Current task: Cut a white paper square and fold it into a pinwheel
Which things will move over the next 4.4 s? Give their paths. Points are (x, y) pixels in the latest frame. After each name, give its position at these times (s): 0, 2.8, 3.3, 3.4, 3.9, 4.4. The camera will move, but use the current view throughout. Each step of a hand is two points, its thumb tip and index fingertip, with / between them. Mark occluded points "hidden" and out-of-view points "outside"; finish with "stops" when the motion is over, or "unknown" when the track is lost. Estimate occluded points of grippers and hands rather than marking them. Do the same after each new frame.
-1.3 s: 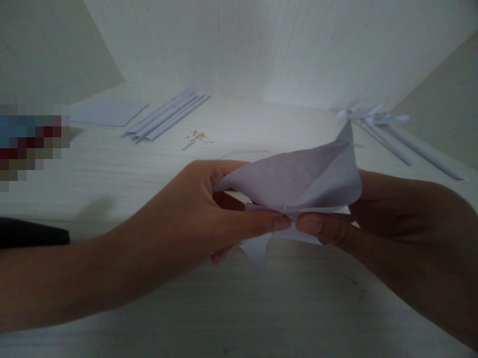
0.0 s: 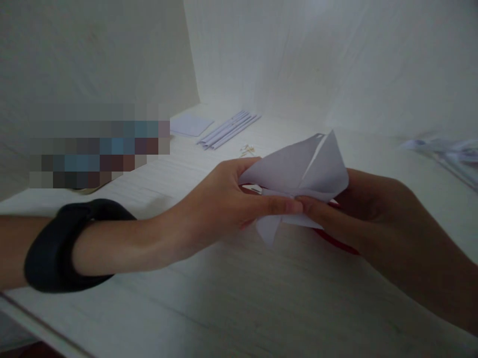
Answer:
white paper pinwheel: (297, 187) (284, 196) (284, 186) (282, 186) (281, 193) (273, 195)
left hand: (302, 206)/(293, 196) (280, 205)/(271, 205) (260, 196)/(272, 205) (263, 200)/(277, 201) (271, 200)/(283, 196) (274, 204)/(284, 189)

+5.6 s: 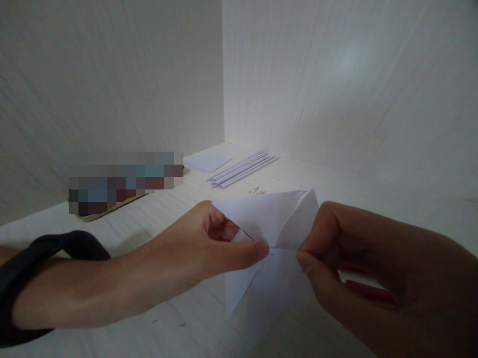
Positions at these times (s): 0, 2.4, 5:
white paper pinwheel: (272, 251) (274, 230) (279, 258)
left hand: (287, 252)/(297, 232) (273, 241)/(286, 225) (276, 256)/(278, 255)
right hand: (306, 252)/(321, 278) (265, 252)/(267, 230) (274, 252)/(266, 240)

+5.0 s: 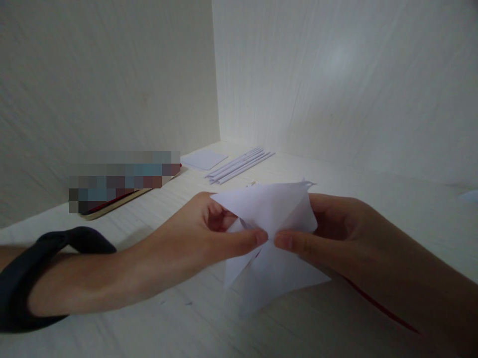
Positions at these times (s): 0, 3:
white paper pinwheel: (273, 239) (267, 224)
left hand: (271, 237)/(272, 237) (267, 231)/(259, 233)

